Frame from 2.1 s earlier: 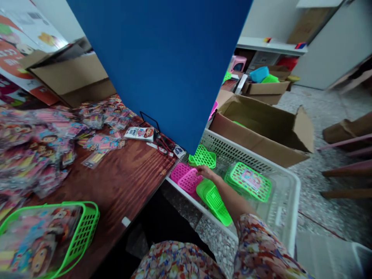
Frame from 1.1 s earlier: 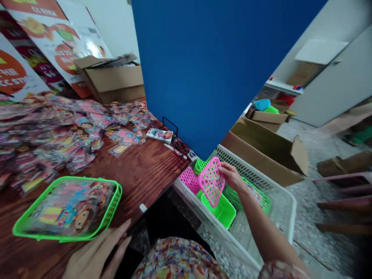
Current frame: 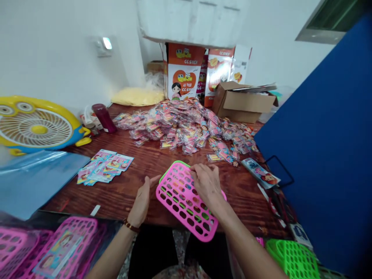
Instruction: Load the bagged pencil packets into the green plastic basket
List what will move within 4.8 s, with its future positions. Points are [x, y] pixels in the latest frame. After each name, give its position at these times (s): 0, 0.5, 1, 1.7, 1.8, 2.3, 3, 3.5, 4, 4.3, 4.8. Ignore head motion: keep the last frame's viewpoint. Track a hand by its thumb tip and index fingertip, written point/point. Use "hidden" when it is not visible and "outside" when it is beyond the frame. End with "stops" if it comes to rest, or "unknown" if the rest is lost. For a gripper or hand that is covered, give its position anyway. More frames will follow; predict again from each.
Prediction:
pink perforated lid: [187, 201] [187, 194] [188, 192] [189, 192] [188, 191] [187, 192] [187, 193] [192, 193] [192, 191] [189, 195] [187, 191]
green basket filled with pencil packets: [183, 197] [184, 198] [184, 196] [185, 196] [185, 196] [184, 197] [184, 200] [190, 205] [190, 202] [185, 202] [185, 196]
left hand: [152, 178]/[162, 177] [162, 180]/[166, 173] [164, 177]/[167, 172] [164, 178]/[167, 173] [164, 178]/[167, 171] stops

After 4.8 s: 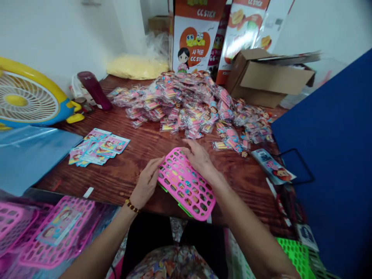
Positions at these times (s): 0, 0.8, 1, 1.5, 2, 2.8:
pink perforated lid: [187, 183] [189, 177] [188, 178] [188, 174] [188, 172] [191, 173]
green basket filled with pencil packets: [184, 190] [185, 184] [184, 184] [183, 180] [183, 177] [184, 177]
left hand: [160, 169]/[167, 159] [161, 167]/[167, 157] [161, 167]/[163, 156] [161, 176]/[162, 161] [166, 181]/[164, 166] [165, 180]/[164, 167]
right hand: [184, 150]/[182, 145] [190, 210]/[187, 192] [189, 216]/[188, 193] [169, 193]/[174, 176] [171, 189]/[172, 177] [168, 177]/[168, 175]

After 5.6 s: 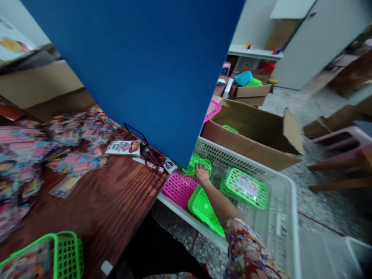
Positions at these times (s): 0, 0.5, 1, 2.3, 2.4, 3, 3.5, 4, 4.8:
green basket filled with pencil packets: [41, 261] [41, 261] [41, 261] outside outside outside outside outside outside
green perforated lid: [196, 164] [171, 209] outside outside outside outside outside outside outside
right hand: [198, 170]/[198, 164] [200, 219]/[194, 218] outside outside outside outside outside/[8, 269] outside/[8, 271] [22, 252]/[38, 248]

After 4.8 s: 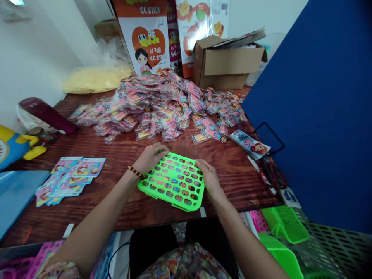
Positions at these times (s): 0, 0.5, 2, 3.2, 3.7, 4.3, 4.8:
green basket filled with pencil packets: [173, 184] [172, 182] [174, 187] [176, 182] [179, 180] [179, 197] [175, 196]
green perforated lid: [173, 181] [173, 179] [175, 181] [173, 177] [175, 177] [171, 196] [171, 197]
left hand: [169, 152]/[169, 154] [169, 151]/[169, 154] [163, 207]/[167, 179] [184, 186]/[176, 166] [184, 186]/[177, 166] [174, 200]/[175, 172] [178, 204]/[179, 172]
right hand: [197, 162]/[194, 164] [198, 161]/[196, 160] [187, 207]/[173, 205] [205, 188]/[203, 176] [198, 192]/[197, 178] [186, 173]/[184, 164] [177, 167]/[172, 163]

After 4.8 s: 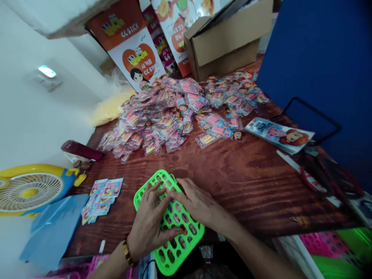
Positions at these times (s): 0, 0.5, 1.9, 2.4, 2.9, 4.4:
green basket filled with pencil packets: [169, 224] [179, 221] [166, 201] [152, 207] [135, 214] [140, 220]
green perforated lid: [169, 222] [179, 218] [166, 195] [153, 200] [136, 207] [141, 216]
clear plastic bag: hidden hidden hidden [55, 230] [8, 239] [85, 200]
left hand: [182, 228]/[176, 190] [181, 229]/[173, 190] [95, 200]/[101, 192] [68, 233]/[67, 236] [23, 243]/[37, 238] [61, 205]/[74, 197]
right hand: [173, 186]/[171, 179] [159, 171]/[161, 178] [149, 224]/[130, 210] unknown

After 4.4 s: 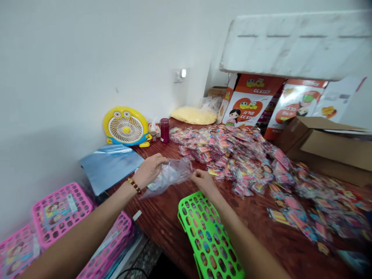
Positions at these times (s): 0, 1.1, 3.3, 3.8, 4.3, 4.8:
green basket filled with pencil packets: [206, 240] [206, 240] [206, 240] [206, 240] [206, 240] [217, 247]
green perforated lid: [210, 237] [210, 237] [210, 237] [210, 237] [210, 237] [218, 243]
clear plastic bag: [170, 174] [196, 160] [203, 154] [192, 153] [185, 171] [193, 177]
left hand: [160, 164]/[167, 166] [183, 157]/[187, 151] [184, 161]/[195, 149] [189, 174]/[203, 169] [170, 192]/[167, 183] [184, 202]/[186, 198]
right hand: [190, 175]/[194, 180] [212, 172]/[209, 178] unknown

